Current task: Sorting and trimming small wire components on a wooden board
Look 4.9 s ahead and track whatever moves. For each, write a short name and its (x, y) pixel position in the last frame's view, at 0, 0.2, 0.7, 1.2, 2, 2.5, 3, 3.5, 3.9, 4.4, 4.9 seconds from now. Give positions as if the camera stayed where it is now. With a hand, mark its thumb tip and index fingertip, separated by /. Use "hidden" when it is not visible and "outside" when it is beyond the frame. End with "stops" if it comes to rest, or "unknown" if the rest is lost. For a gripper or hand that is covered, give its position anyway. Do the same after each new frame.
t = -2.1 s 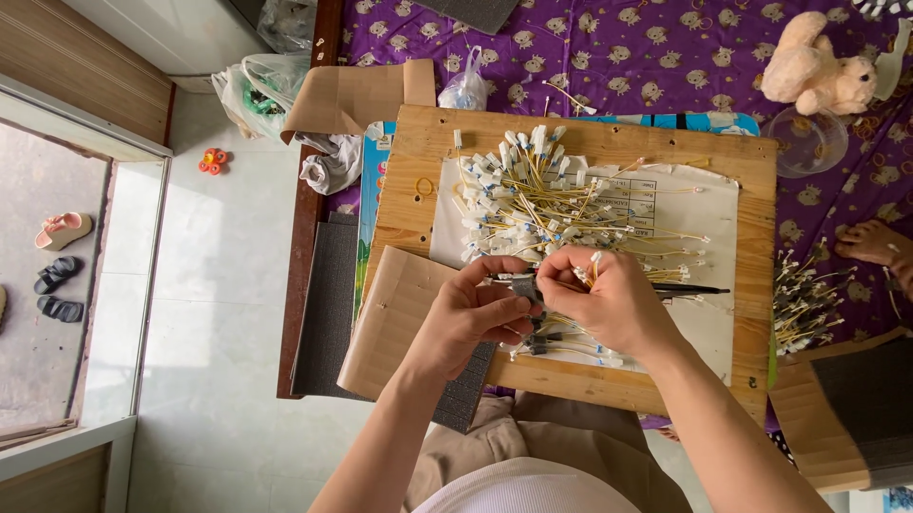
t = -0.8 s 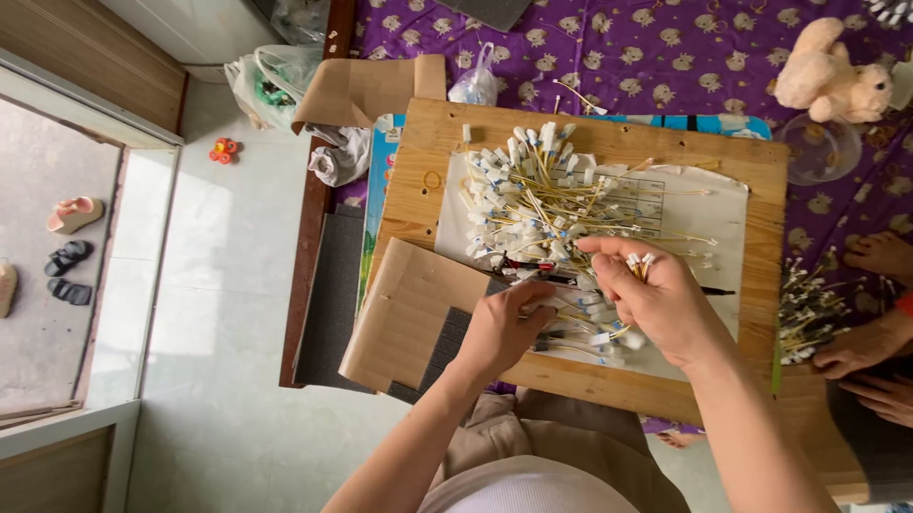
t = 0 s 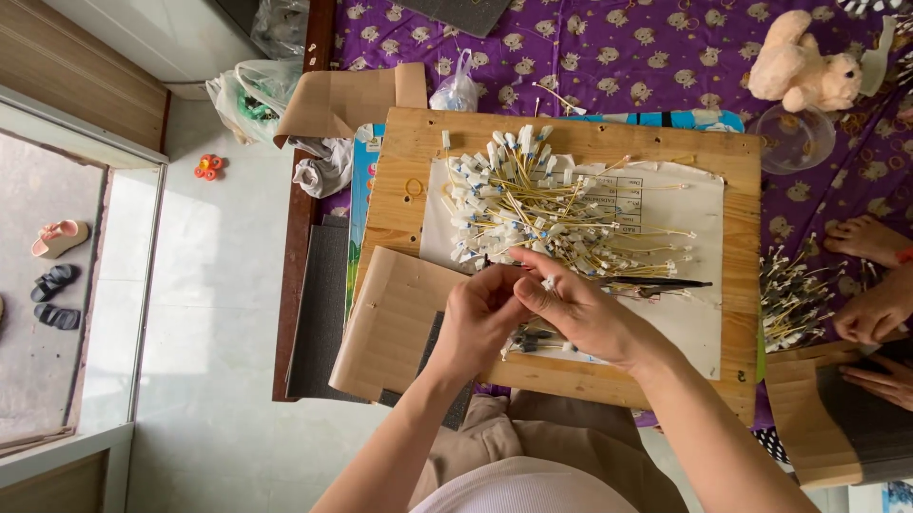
yellow wire with white connectors: (539, 285) (520, 268) (521, 271) (521, 272) (519, 271) (522, 277) (515, 288) (510, 300) (510, 305) (537, 298) hidden
small gray foam piece: hidden hidden hidden (445, 339) (508, 281) (511, 273) (515, 292) (506, 298) (510, 307) hidden hidden
left hand: (534, 290)/(537, 289) (481, 253)/(484, 260) (462, 302)/(459, 285) (456, 342)/(433, 333) (510, 278)/(502, 297) (512, 285)/(524, 314) (517, 303)/(522, 268) (466, 268)/(491, 245) (509, 317)/(501, 244) (576, 337)/(557, 314) (543, 312)/(540, 319)
right hand: (525, 287)/(514, 258) (528, 273)/(524, 266) (524, 285)/(521, 278) (524, 280)/(519, 274) (520, 278)/(515, 275) (525, 271)/(526, 275) (529, 290)/(531, 296) (522, 305)/(525, 312) (519, 306)/(523, 309) (545, 261)/(516, 271) (571, 288)/(551, 285)

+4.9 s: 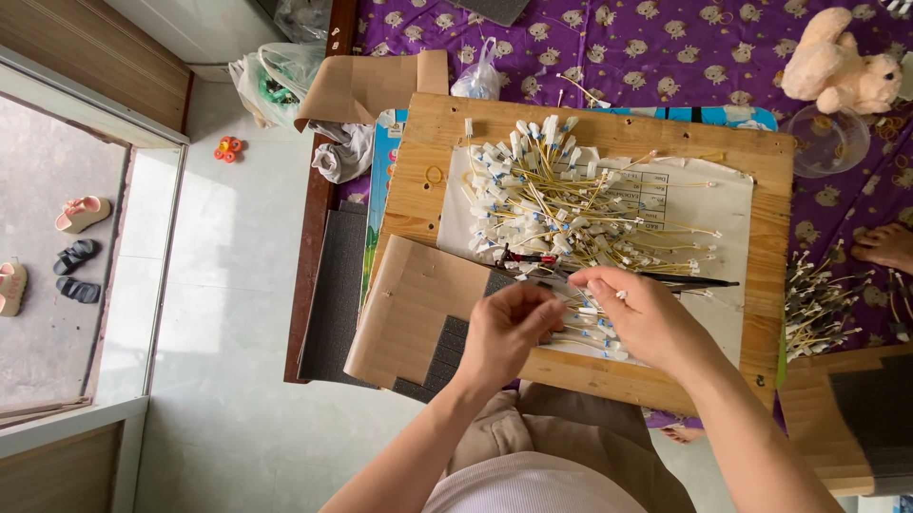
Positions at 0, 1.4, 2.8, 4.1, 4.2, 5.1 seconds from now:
yellow wire with white connectors: hidden (541, 264) (532, 279) (546, 303) stops
small gray foam piece: hidden (500, 320) (529, 259) (533, 291) (539, 294) hidden
left hand: (566, 303)/(562, 310) (508, 319)/(481, 323) (479, 241)/(532, 260) (523, 279)/(522, 248) (530, 282)/(531, 247) (575, 293)/(566, 273)
right hand: (595, 280)/(574, 277) (545, 272)/(538, 265) (542, 278)/(545, 284) (549, 303)/(550, 307) (551, 298)/(554, 304) (584, 291)/(557, 260)

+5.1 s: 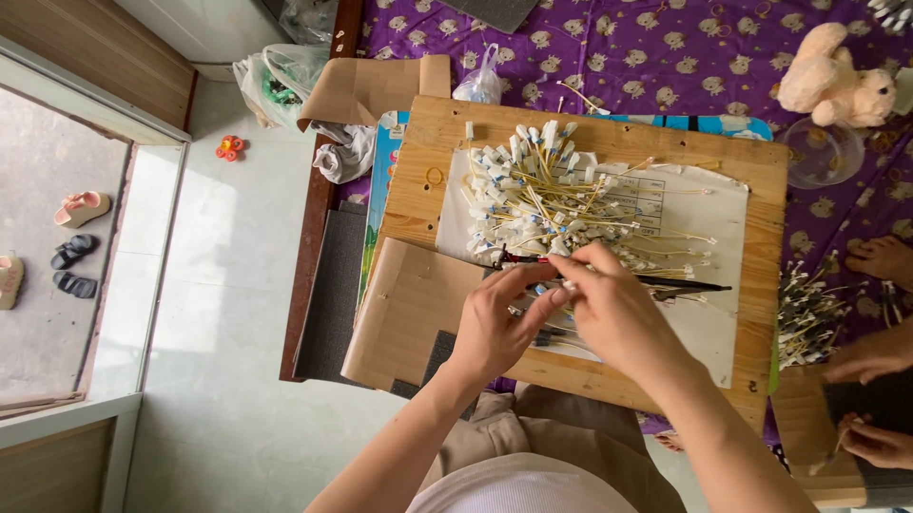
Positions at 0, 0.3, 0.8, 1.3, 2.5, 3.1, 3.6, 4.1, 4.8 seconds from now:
yellow wire with white connectors: (542, 294) (508, 314) (508, 314) (508, 314) hidden hidden hidden hidden hidden
yellow wire with white connectors: hidden (536, 262) (539, 261) (538, 264) (538, 262) (537, 263) (530, 266) (528, 278) (532, 286)
small gray foam piece: hidden hidden hidden hidden (528, 274) (528, 274) (521, 253) (524, 280) (530, 286)
left hand: (569, 293)/(561, 273) (509, 245)/(515, 261) (443, 323)/(442, 308) (456, 355)/(442, 327) (528, 275)/(518, 286) (528, 263)/(518, 282) (485, 256)/(526, 268) (532, 297)/(527, 255) (530, 306)/(511, 231)
right hand: (578, 291)/(552, 261) (539, 278)/(524, 260) (539, 269)/(533, 255) (543, 273)/(533, 263) (545, 273)/(531, 259) (547, 276)/(533, 265) (536, 267)/(531, 270) (538, 284)/(537, 289) (545, 288)/(541, 295)

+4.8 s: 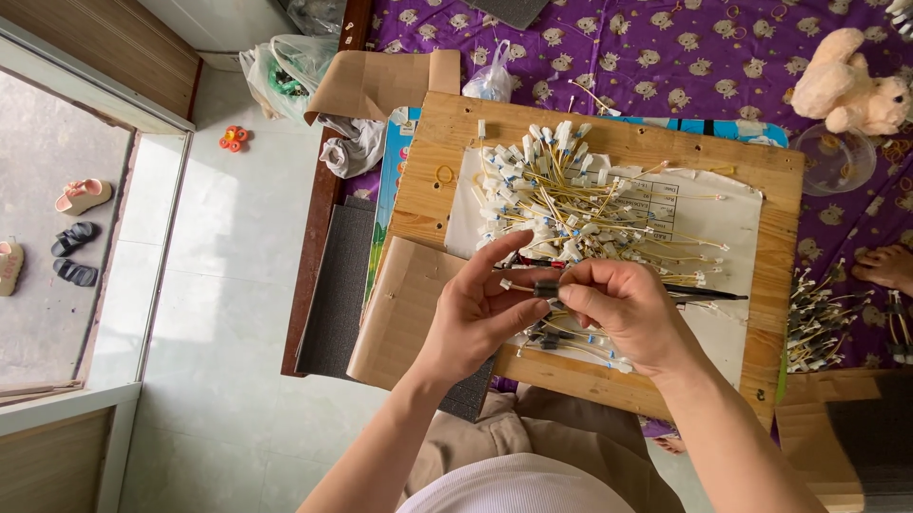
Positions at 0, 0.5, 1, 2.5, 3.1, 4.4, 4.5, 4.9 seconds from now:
yellow wire with white connectors: (548, 289) (544, 304) (530, 313) (520, 327) hidden hidden hidden hidden
small gray foam piece: (545, 289) (539, 305) (524, 317) (513, 331) hidden hidden hidden hidden
small gray foam piece: hidden hidden hidden (443, 374) (531, 280) (540, 272) stops
left hand: (548, 311)/(530, 233) (555, 319)/(543, 272) (548, 319)/(552, 300) (461, 379)/(433, 366) (537, 289)/(520, 293) (551, 274)/(532, 292) (547, 272)/(530, 290) (545, 267)/(527, 286)
right hand: (561, 292)/(556, 299) (550, 319)/(549, 316) (571, 301)/(564, 306) (549, 258)/(548, 267) (556, 274)/(544, 268) (561, 273)/(546, 263) stops

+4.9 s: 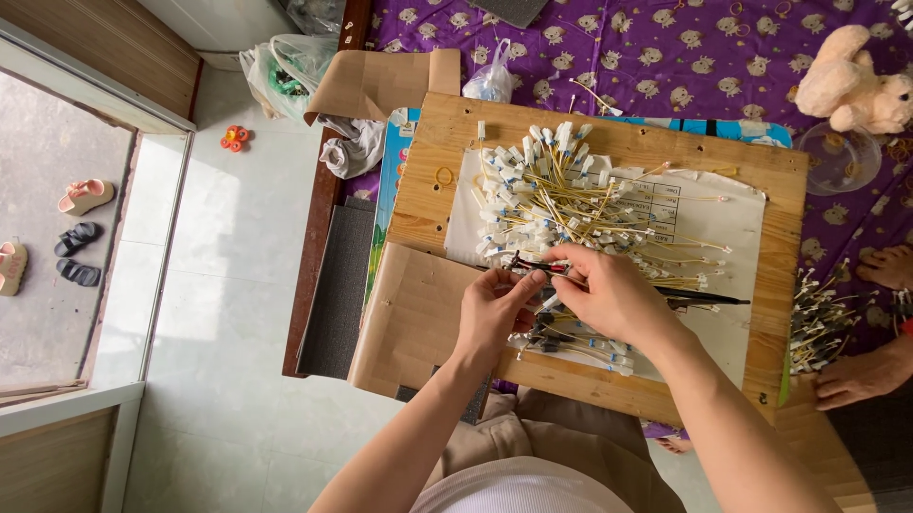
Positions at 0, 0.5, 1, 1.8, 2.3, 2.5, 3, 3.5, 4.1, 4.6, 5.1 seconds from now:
yellow wire with white connectors: (551, 268) (545, 278) (537, 293) (541, 301) (538, 315) (537, 320) (523, 329) stops
yellow wire with white connectors: hidden hidden hidden hidden hidden hidden hidden (600, 245) (615, 257) (601, 269) (568, 267)
small gray foam piece: (539, 276) (536, 259) (534, 304) (537, 299) (536, 315) (529, 320) (514, 333) stops
left hand: (546, 272)/(528, 290) (492, 255)/(545, 276) (532, 304)/(539, 283) (525, 319)/(529, 255) (555, 338)/(553, 276) (562, 339)/(562, 307) (494, 333)/(503, 309) (418, 411)/(421, 388) (422, 386)/(426, 375) (431, 406)/(418, 391) (426, 426)/(409, 407)
right hand: (561, 283)/(547, 262) (547, 285)/(551, 286) (545, 301)/(548, 306) (554, 309)/(555, 316) (553, 314)/(548, 321) (572, 326)/(567, 339) (592, 241)/(588, 251) (612, 236)/(604, 239) (631, 225)/(630, 228) (627, 227)/(633, 221) (567, 267)/(555, 263)

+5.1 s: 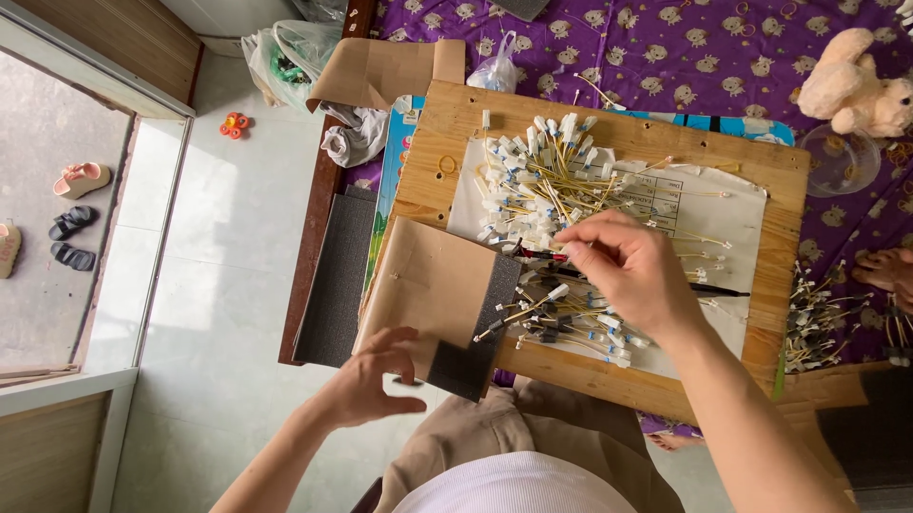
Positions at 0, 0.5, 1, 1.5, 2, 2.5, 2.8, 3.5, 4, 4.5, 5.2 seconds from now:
yellow wire with white connectors: (568, 249) (547, 253) (549, 255) (549, 253) (545, 259) (540, 276) (543, 289) (530, 300) (516, 311) stops
yellow wire with white connectors: hidden hidden hidden hidden hidden hidden hidden hidden (573, 209) (582, 197) (539, 247)
small gray foam piece: (407, 380) (462, 314) (539, 263) (542, 263) (539, 250) (536, 277) (533, 282) (525, 302) (507, 316) stops
small gray foam piece: hidden hidden hidden hidden hidden hidden hidden hidden hidden (442, 365) (453, 335)
left hand: (422, 408)/(405, 389) (458, 329)/(452, 290) (537, 269)/(514, 240) (543, 254)/(510, 243) (495, 245)/(541, 262) (542, 291)/(528, 254) (489, 245)/(519, 240) (544, 305)/(534, 276) (479, 296)/(485, 277) (448, 364)/(442, 350) (466, 346)/(445, 339)
right hand: (567, 249)/(555, 245) (538, 252)/(539, 248) (562, 259)/(553, 251) (561, 259)/(552, 254) (551, 259)/(551, 269) (554, 279)/(548, 282) (554, 287)/(548, 291) (559, 296)/(552, 308) (571, 226)/(565, 210) (593, 189)/(588, 173) (528, 258)/(519, 244)

